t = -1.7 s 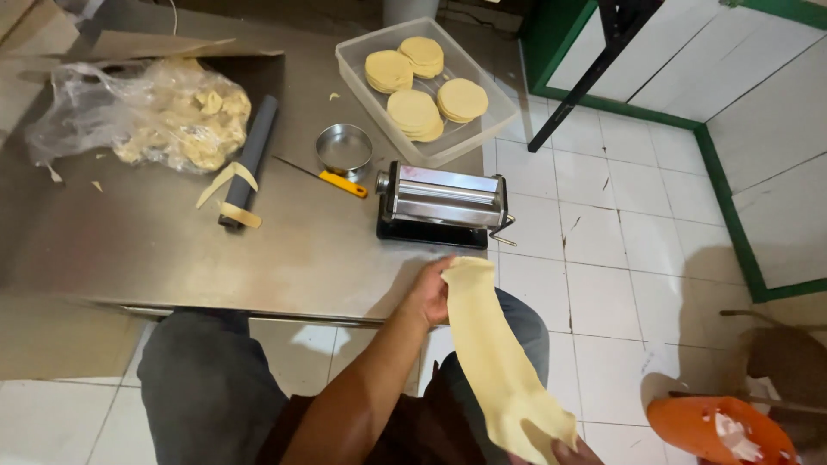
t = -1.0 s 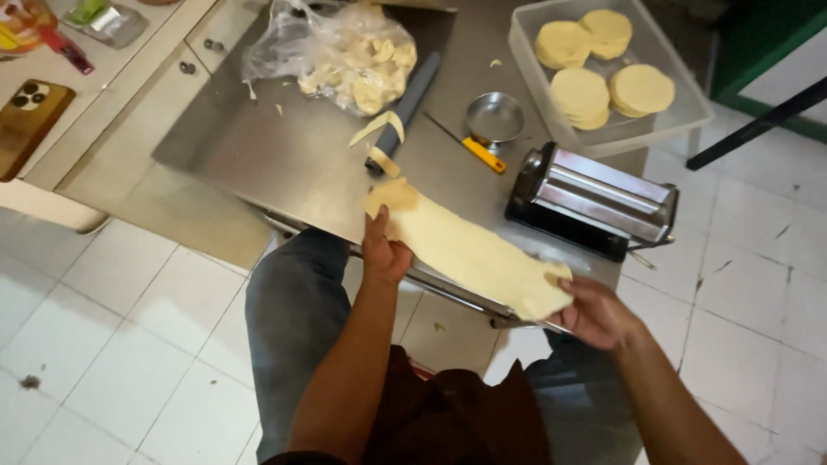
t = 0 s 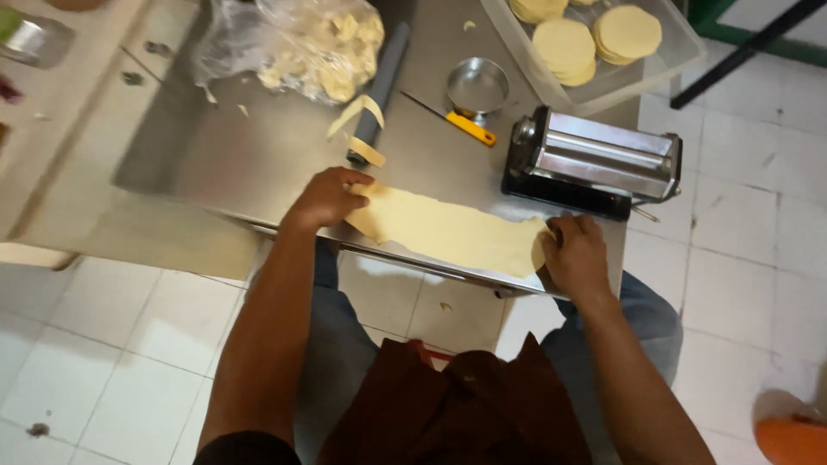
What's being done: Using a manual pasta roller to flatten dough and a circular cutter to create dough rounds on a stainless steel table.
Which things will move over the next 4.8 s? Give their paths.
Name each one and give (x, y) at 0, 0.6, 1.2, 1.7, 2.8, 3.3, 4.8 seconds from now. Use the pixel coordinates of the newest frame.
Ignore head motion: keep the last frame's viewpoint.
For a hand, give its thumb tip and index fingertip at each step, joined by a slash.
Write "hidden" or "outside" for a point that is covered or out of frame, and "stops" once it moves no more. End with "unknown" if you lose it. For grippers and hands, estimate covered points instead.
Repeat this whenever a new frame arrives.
pale yellow dough sheet: (450, 234) (435, 228) (454, 224) (462, 235) (470, 235) (445, 226) (486, 239)
left hand: (366, 200)/(371, 179) (341, 199)/(348, 177) (340, 178)/(343, 150) (355, 187)/(358, 168) (379, 216)/(381, 205) (352, 187)/(350, 169) (434, 189)/(419, 142)
right hand: (543, 238)/(553, 224) (549, 233)/(562, 216) (414, 202)/(402, 197) (381, 213)/(382, 193) (384, 221)/(380, 194) (445, 242)/(443, 203) (531, 234)/(545, 225)

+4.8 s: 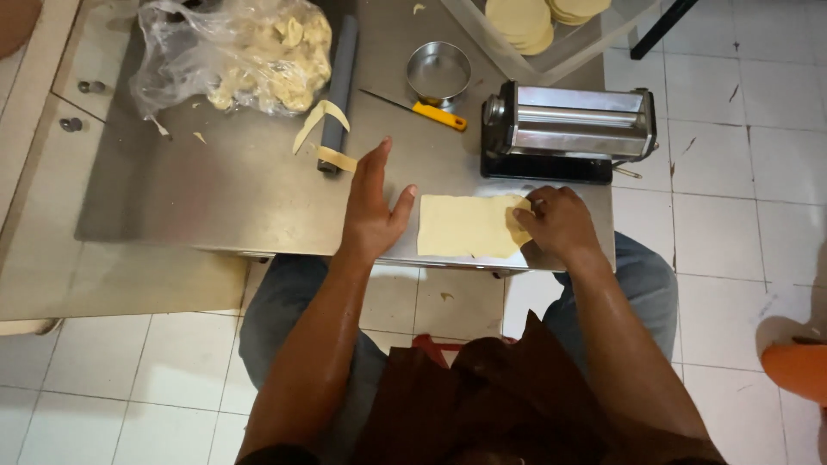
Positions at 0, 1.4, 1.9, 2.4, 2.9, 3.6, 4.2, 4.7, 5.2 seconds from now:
pale yellow dough sheet: (473, 226) (474, 227) (466, 225) (576, 262) (659, 70) (657, 36) (611, 56) (618, 59) (608, 68)
pasta roller crank handle: (629, 171) (629, 171) (629, 171) (629, 171) (627, 171) (646, 115) (688, 172) (627, 184) (638, 141)
left hand: (411, 186)/(388, 141) (425, 206)/(427, 170) (431, 209)/(432, 167) (539, 260)/(571, 238) (617, 69)/(647, 54) (637, 11)/(658, 23) (632, 0)/(618, 4) (632, 30)/(618, 31) (619, 46)/(616, 48)
right hand: (517, 213)/(529, 202) (533, 207)/(532, 205) (503, 215)/(503, 201) (588, 216)/(562, 211) (616, 203)/(631, 191) (679, 67)/(668, 57) (769, 190)/(787, 200) (594, 220)/(591, 216) (631, 96)/(629, 100)

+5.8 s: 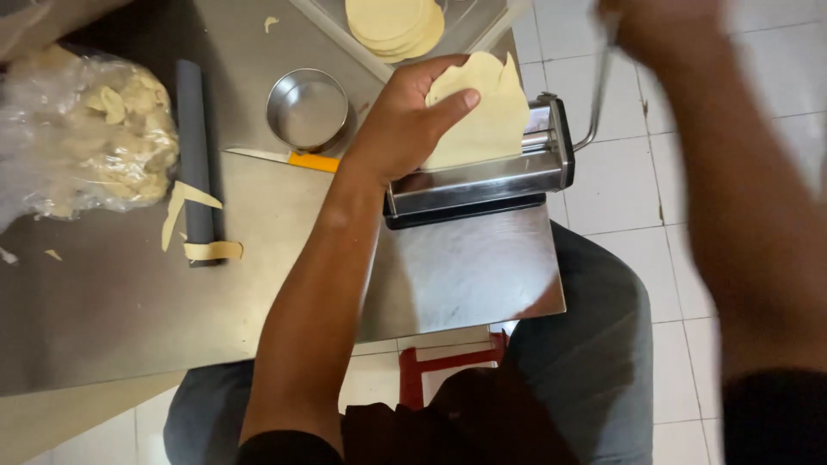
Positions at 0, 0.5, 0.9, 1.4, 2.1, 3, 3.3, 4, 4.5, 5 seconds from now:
pale yellow dough sheet: (483, 119) (479, 136) (465, 144) (463, 155) (458, 164) hidden hidden (452, 233) (464, 241) (474, 289)
pasta roller crank handle: (600, 90) (628, 181) (574, 165) (611, 98) (628, 130) (576, 97) (567, 202) (570, 155) (559, 186) (559, 186)
left hand: (472, 92)/(470, 59) (462, 117)/(493, 92) (451, 122)/(479, 93) (404, 121)/(414, 97) (457, 215)/(460, 220) (443, 209)/(458, 223) (451, 216)/(458, 212) (441, 255)/(457, 224) (459, 268)/(472, 226) (477, 366)/(489, 332)
right hand: (620, 19)/(625, 25) (669, 216)/(693, 223) (543, 179)/(553, 172) (658, 18)/(667, 38) (723, 67)/(714, 79) (583, 1)/(591, 17) (541, 267)/(563, 258) (539, 130)/(543, 138) (518, 306)/(507, 298) (525, 282)/(471, 272)

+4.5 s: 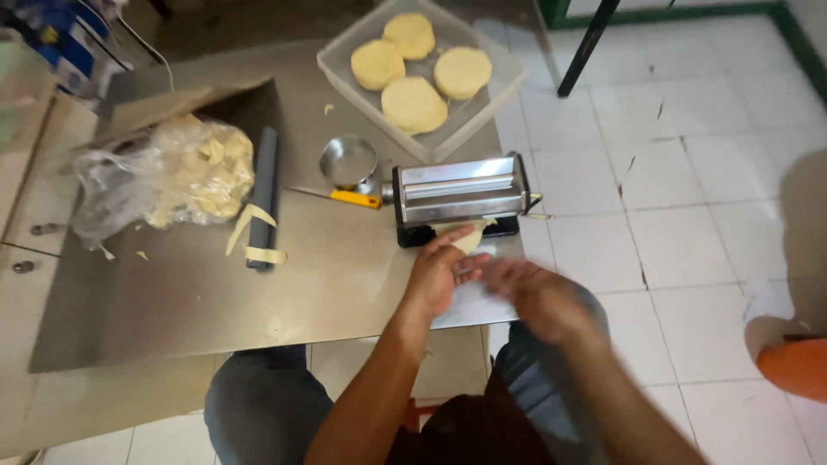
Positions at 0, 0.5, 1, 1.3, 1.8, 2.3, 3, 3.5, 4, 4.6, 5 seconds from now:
pale yellow dough sheet: (465, 238) (471, 268) (481, 290) (506, 340) (503, 360) (366, 301) (387, 299) (378, 296) (411, 294) (397, 305) (366, 297)
left hand: (461, 254)/(471, 228) (473, 315)/(483, 299) (418, 274)/(472, 269) (430, 262)/(482, 259) (377, 304)/(421, 277) (251, 335)/(266, 287) (382, 323)/(347, 278) (456, 339)/(428, 285) (404, 268)/(402, 252) (414, 269)/(418, 268) (352, 257)/(352, 242)
right hand: (504, 283)/(496, 277) (509, 262)/(470, 260) (535, 286)/(491, 279) (576, 362)/(517, 343) (588, 368)/(557, 370) (428, 259)/(421, 274) (460, 257)/(442, 265) (522, 255)/(508, 261) (443, 266)/(437, 257) (445, 283)/(441, 258) (420, 329)/(410, 284)

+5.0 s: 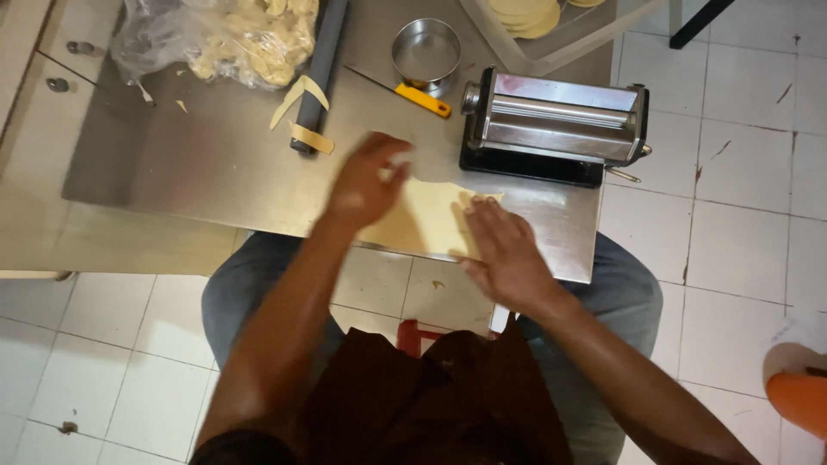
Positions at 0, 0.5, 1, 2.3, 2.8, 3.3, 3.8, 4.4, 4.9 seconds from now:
round metal ring cutter: (426, 52) (426, 52) (391, 37) (347, 197) (338, 197) (335, 186) (338, 188) (382, 202) (403, 211)
left hand: (406, 165)/(410, 147) (242, 98)/(235, 85) (313, 98)/(308, 85) (322, 171)/(336, 172) (323, 167)/(328, 158) (245, 84)/(248, 64) (240, 64)/(247, 54) (275, 55)/(273, 43) (278, 66)/(276, 52)
right hand: (461, 261)/(465, 211) (403, 214)/(409, 185) (408, 68)/(411, 73) (380, 226)/(370, 224) (372, 228)/(360, 196) (316, 217)/(307, 178) (334, 232)/(309, 192) (370, 224)/(384, 167) (377, 249)/(404, 172)

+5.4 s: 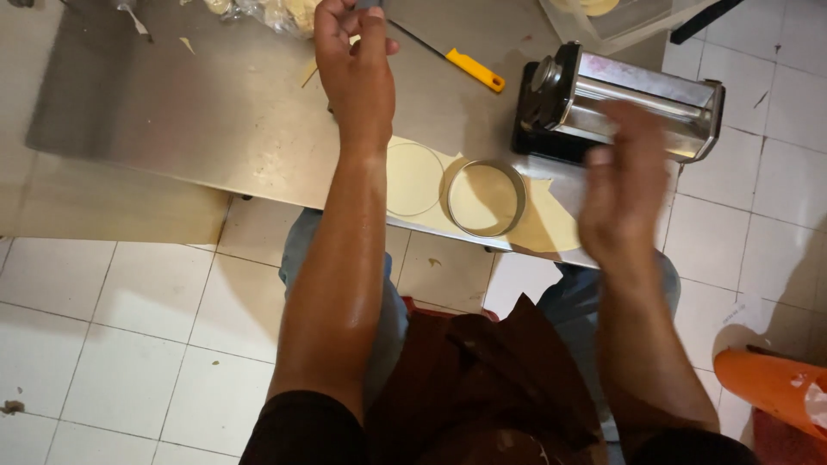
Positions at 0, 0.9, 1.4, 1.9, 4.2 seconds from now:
pale yellow dough sheet: (472, 196) (472, 196) (472, 196) (444, 193) outside
round metal ring cutter: (485, 198) (478, 195) (477, 196) (431, 87) (430, 65)
left hand: (370, 12)/(366, 1) (396, 26)/(389, 1) (399, 38)/(391, 11) (375, 117)/(376, 122) (404, 32)/(411, 29)
right hand: (602, 150)/(602, 110) (447, 223)/(443, 177) (438, 220)/(444, 172) (405, 121)/(398, 68) outside

